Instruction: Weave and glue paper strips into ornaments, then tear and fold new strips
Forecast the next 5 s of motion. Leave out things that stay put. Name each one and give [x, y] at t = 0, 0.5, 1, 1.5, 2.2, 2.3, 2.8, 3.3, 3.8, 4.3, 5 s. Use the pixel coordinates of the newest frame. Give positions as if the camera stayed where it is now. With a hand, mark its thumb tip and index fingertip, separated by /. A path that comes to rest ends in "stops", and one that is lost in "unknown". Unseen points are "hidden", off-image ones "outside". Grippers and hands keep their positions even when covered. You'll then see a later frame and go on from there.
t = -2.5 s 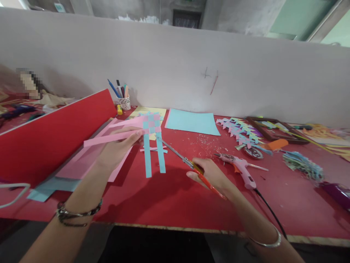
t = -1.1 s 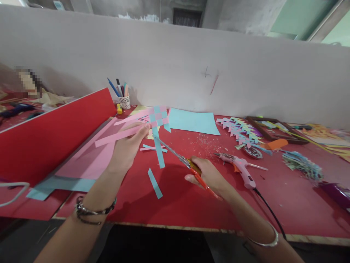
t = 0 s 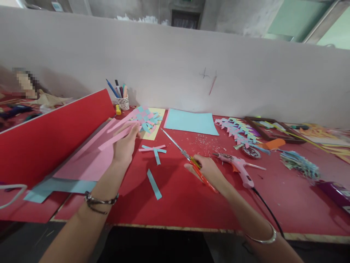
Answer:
scissors with red and yellow handles: [191, 160] [202, 153] [206, 150] [197, 155] [185, 161] [185, 161] [185, 162] [184, 162] [185, 163] [186, 163] [186, 160]
pink and blue woven paper ornament: [144, 117] [177, 147] [187, 154] [165, 136] [140, 117] [143, 119] [150, 122] [149, 121] [150, 122] [151, 121] [145, 118]
left hand: [139, 124]/[140, 135] [163, 152]/[177, 151] [167, 154]/[172, 144] [164, 143]/[163, 154] [136, 128]/[140, 139] [137, 129]/[141, 139] [143, 132]/[150, 138] [143, 130]/[149, 137] [144, 131]/[149, 138] [144, 132]/[147, 142] [143, 127]/[144, 136]
right hand: [182, 165]/[198, 169] [191, 158]/[193, 166] [188, 159]/[196, 160] unknown

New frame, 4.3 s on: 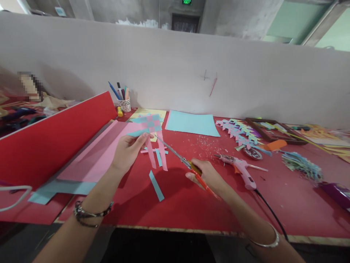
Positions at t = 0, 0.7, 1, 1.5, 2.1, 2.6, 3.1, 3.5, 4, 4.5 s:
pink and blue woven paper ornament: [153, 123] [147, 120] [144, 118] [146, 119] [155, 120] [156, 124] [156, 124] [154, 122] [155, 122] [150, 122]
left hand: [146, 134]/[149, 143] [145, 129]/[146, 137] [140, 127]/[149, 133] [141, 127]/[151, 129] [151, 129]/[160, 132] [142, 121]/[153, 129] [140, 123]/[153, 123] [139, 123]/[151, 122] [141, 124]/[152, 121] [138, 123]/[148, 122]
right hand: [182, 173]/[197, 174] [182, 174]/[197, 172] [182, 179]/[194, 174] [183, 180]/[195, 175] [184, 175]/[199, 174] [185, 176]/[198, 175] [184, 175]/[198, 175] [184, 175]/[198, 175] [183, 176]/[199, 174] [183, 172]/[198, 174]

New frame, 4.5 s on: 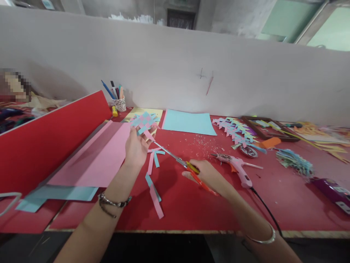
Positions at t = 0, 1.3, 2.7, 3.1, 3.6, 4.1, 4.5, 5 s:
scissors with red and yellow handles: [186, 165] [194, 165] stops
pink and blue woven paper ornament: [145, 123] [158, 182] [172, 174] stops
bunch of pink and blue paper offcuts: [155, 153] [155, 153] [145, 155] [147, 154] [141, 161] [122, 164] [122, 168] [127, 168]
left hand: [133, 124]/[143, 123] [150, 180]/[163, 194] [147, 196]/[146, 201] [145, 200]/[147, 203] [142, 154]/[143, 156] [126, 157]/[127, 155] [129, 163]/[132, 155] [132, 162]/[133, 155]
right hand: [180, 173]/[195, 175] [168, 181]/[165, 181] [151, 161]/[146, 153] [155, 154]/[150, 148] [143, 161]/[143, 162] [146, 163]/[142, 153] [153, 161]/[151, 163] [154, 161]/[149, 160]

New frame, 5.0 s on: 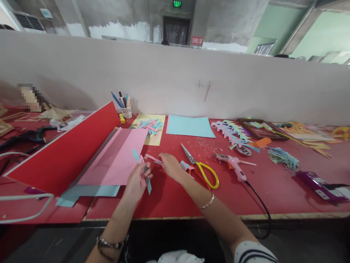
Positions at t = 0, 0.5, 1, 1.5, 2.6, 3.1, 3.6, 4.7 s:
bunch of pink and blue paper offcuts: [143, 168] [140, 169] [144, 165] [145, 171] [147, 166] [146, 156] [150, 152] [151, 126]
left hand: [147, 163]/[147, 157] [145, 162]/[145, 158] [149, 156]/[149, 159] [149, 161]/[148, 160] [148, 159]/[149, 157] [150, 155]/[153, 152] [149, 153]/[152, 151] [148, 189]/[151, 178]
right hand: [163, 162]/[158, 161] [165, 159]/[160, 158] [159, 164]/[153, 165] [163, 164]/[155, 164] [151, 163]/[153, 161] [152, 167]/[146, 156] [156, 158]/[146, 148] [171, 144]/[167, 140]

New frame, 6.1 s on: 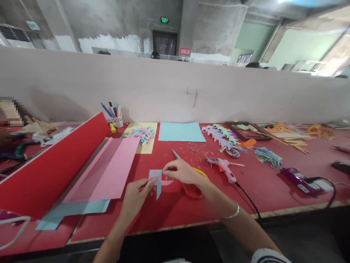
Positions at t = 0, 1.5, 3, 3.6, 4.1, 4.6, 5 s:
scissors with red and yellow handles: [190, 174] [190, 174] [187, 169] [165, 138] [168, 140] stops
pink and blue woven paper ornament: [156, 178] [185, 138] [192, 140] stops
pink paper sheet: [105, 168] [105, 168] hidden [132, 164] [158, 196] [198, 169] [168, 176]
left hand: [154, 179]/[154, 191] [146, 199]/[150, 202] unknown
right hand: [162, 172]/[163, 179] [180, 139]/[180, 137] [191, 180]/[189, 172] [162, 142]/[165, 139] unknown

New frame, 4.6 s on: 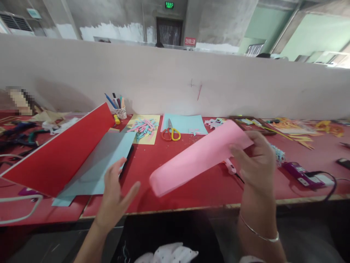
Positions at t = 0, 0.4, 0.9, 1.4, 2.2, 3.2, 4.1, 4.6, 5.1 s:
pink paper sheet: [200, 157] [170, 165] [180, 171] [170, 174] [169, 176] [172, 170] [170, 174] [170, 175] [160, 182]
pink hot glue gun: [230, 165] [230, 165] [230, 165] [230, 165] [226, 144] [217, 139] stops
left hand: [136, 180]/[127, 160] [154, 196]/[150, 171] [138, 187]/[134, 169] [142, 204]/[146, 198] [143, 202]/[146, 205] [153, 194]/[154, 199] [132, 201]/[142, 197] [155, 202]/[159, 204] [162, 214]/[170, 214]
right hand: [225, 144]/[230, 141] [142, 198]/[141, 196] [151, 203]/[154, 200] [159, 191]/[156, 187] [230, 153]/[229, 150] [163, 197]/[164, 196] [212, 179]/[205, 179] [196, 173]/[194, 174] [188, 171]/[195, 162]

